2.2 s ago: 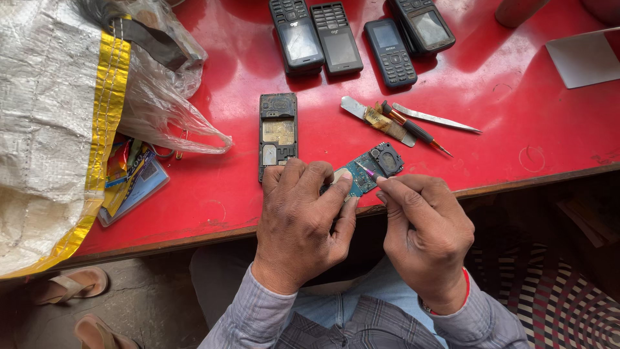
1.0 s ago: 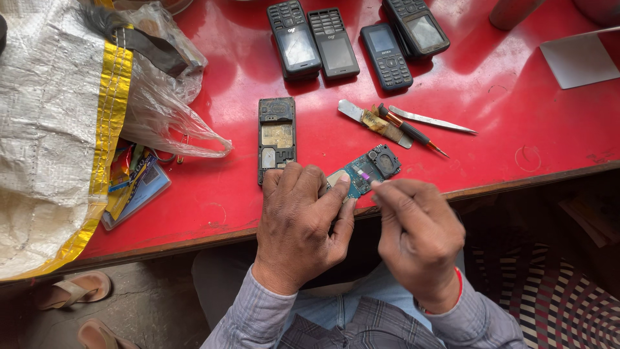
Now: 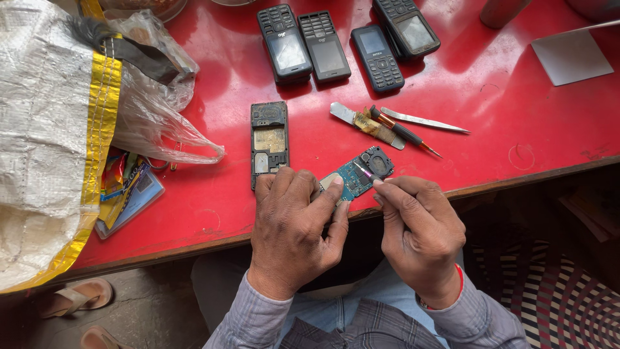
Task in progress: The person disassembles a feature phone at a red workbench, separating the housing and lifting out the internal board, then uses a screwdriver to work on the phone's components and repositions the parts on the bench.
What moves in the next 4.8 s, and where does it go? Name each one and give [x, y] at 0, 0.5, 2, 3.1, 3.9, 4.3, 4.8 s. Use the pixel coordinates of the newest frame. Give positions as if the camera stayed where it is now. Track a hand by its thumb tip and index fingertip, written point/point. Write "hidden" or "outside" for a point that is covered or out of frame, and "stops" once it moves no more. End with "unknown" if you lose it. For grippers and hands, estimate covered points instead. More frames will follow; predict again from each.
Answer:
phone circuit board: [353, 177] [358, 180] [362, 184] [354, 185] [362, 162] [358, 163] [354, 160]
black phone housing with worn inner frame: [269, 144] [269, 144] [297, 156] [262, 140] stops
purple and black screwdriver: [373, 176] [475, 117] [456, 117] stops
left hand: [346, 207]/[341, 182] [339, 203]/[333, 169] [296, 180]/[283, 149] [234, 182]/[238, 139] [227, 174]/[238, 140] stops
right hand: [381, 190]/[379, 179] [466, 115]/[468, 109] [464, 114]/[471, 111] [402, 192]/[388, 161] [403, 154]/[396, 140] [403, 163]/[400, 149] [394, 170]/[400, 152]

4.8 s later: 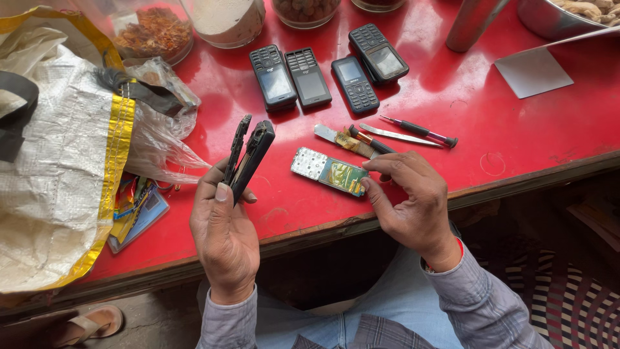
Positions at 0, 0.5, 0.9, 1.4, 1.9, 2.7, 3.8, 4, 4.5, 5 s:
phone circuit board: [330, 172] [332, 170] [333, 170] [339, 169] [351, 164] [398, 131] [303, 73] stops
black phone housing with worn inner frame: [246, 160] [250, 159] [253, 159] [255, 158] [260, 160] [280, 174] [297, 189] [298, 188] [307, 195] [306, 196]
left hand: [221, 188]/[228, 158] [227, 187]/[234, 158] [227, 186]/[234, 157] [229, 187]/[234, 157] [236, 186]/[239, 157] [266, 192]/[260, 165] [291, 203]/[279, 178] [291, 204]/[277, 174] [301, 219]/[279, 166] [302, 219]/[272, 170]
right hand: [366, 179]/[368, 163] [352, 197]/[360, 164] [354, 198]/[363, 164] [360, 195]/[392, 168] [383, 189]/[411, 161] [441, 156]/[437, 148] [304, 108]/[329, 98] [329, 114]/[340, 103] [343, 210]/[322, 164] [336, 221]/[331, 168]

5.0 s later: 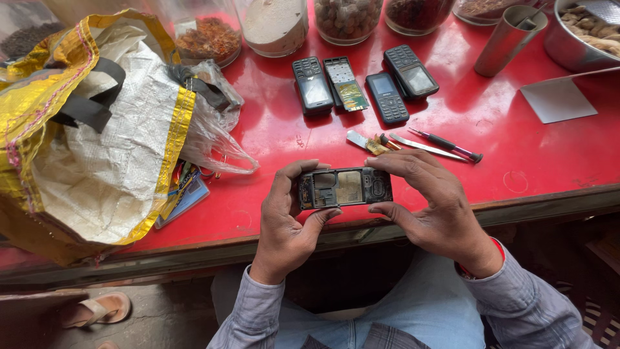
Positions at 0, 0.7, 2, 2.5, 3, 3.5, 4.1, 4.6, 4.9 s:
black phone housing with worn inner frame: [345, 188] [348, 191] [343, 190] [342, 189] [345, 191] [342, 193] [338, 194] [332, 189] [347, 190]
left hand: [337, 210]/[316, 162] [339, 211]/[320, 171] [320, 188]/[324, 174] [320, 188]/[325, 175] [327, 197]/[326, 179] [321, 197]/[326, 185] [338, 207]/[329, 186] [332, 189]/[324, 180] [350, 189]/[349, 173]
right hand: [370, 213]/[372, 162] [372, 214]/[375, 170] [377, 195]/[380, 163] [373, 198]/[372, 170] [378, 186]/[380, 173] [370, 198]/[371, 183] [372, 200]/[375, 185] [359, 197]/[360, 178] [370, 185]/[369, 170]

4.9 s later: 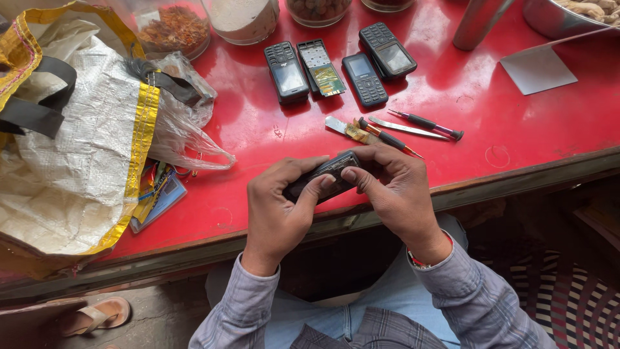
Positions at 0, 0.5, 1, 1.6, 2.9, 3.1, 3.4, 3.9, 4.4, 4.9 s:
black phone housing with worn inner frame: [323, 178] [339, 171] [342, 172] [342, 167] [285, 149] [277, 151] [261, 154] [274, 150] [287, 147] [284, 149]
left hand: [325, 178]/[323, 161] [332, 171]/[327, 171] [342, 179]/[345, 167] [341, 166]/[340, 155] [263, 146]/[263, 143] [250, 145]/[260, 138] [216, 152]/[256, 130] [224, 154]/[261, 131] [235, 155]/[263, 133] [230, 157]/[264, 132]
right hand: [347, 172]/[346, 157] [348, 172]/[351, 164] [358, 175]/[356, 163] [361, 166]/[358, 151] [423, 129]/[429, 121] [419, 132]/[424, 127] [416, 132]/[421, 130] [428, 139]/[418, 123] [427, 136]/[423, 122] [430, 137]/[427, 121]

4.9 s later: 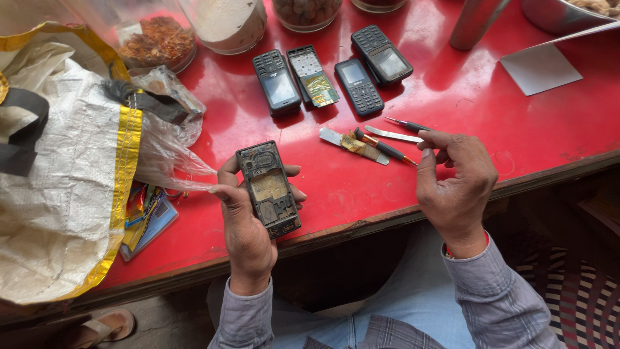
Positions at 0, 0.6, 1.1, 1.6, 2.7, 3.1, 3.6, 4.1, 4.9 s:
black phone housing with worn inner frame: [268, 190] [283, 191] [325, 214] [426, 51] [408, 51] stops
black keypad phone with white logo: [276, 80] [276, 80] [276, 80] [276, 80] [280, 60] [331, 39] [342, 65] stops
black backless phone with white label: hidden hidden hidden hidden [256, 93] [256, 93] [257, 91] [289, 132] [325, 173]
left hand: [216, 188]/[253, 153] [276, 191]/[283, 156] [355, 248]/[331, 180] [322, 204]/[299, 165] [298, 193]/[285, 167] [295, 194]/[279, 166] [292, 191]/[278, 164] [279, 183]/[224, 145] [308, 204]/[286, 160]
right hand: [429, 150]/[426, 134] [410, 156]/[408, 139] [382, 209]/[360, 188] [458, 60]/[445, 51] [288, 79]/[294, 58] [345, 70]/[329, 46] [258, 131]/[284, 101] [326, 108]/[314, 107] [365, 177]/[361, 128]

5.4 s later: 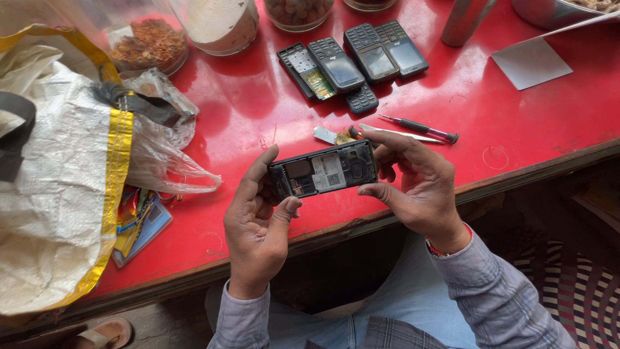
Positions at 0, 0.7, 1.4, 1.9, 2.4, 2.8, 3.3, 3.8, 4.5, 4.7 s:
orange and black screwdriver: [357, 135] [357, 135] [357, 135] [357, 135] [357, 135] [381, 142] [407, 112] [384, 124] [372, 139] [372, 140]
black backless phone with white label: [323, 170] [333, 173] [333, 175] [322, 174] [310, 182] [333, 184] [335, 180] [330, 177] stops
left hand: [298, 198]/[273, 150] [305, 207]/[284, 162] [313, 213]/[283, 159] [310, 210]/[281, 163] [311, 200]/[285, 168] [328, 206]/[302, 174] [317, 206]/[316, 163] [308, 201]/[316, 162] stops
right hand: [356, 194]/[367, 130] [371, 199]/[379, 139] [373, 200]/[378, 138] [365, 185]/[372, 130] [431, 143]/[429, 133] [394, 155]/[391, 135] [397, 134]/[402, 107] [377, 153]/[401, 93] [363, 171]/[382, 123] [367, 166]/[384, 125]

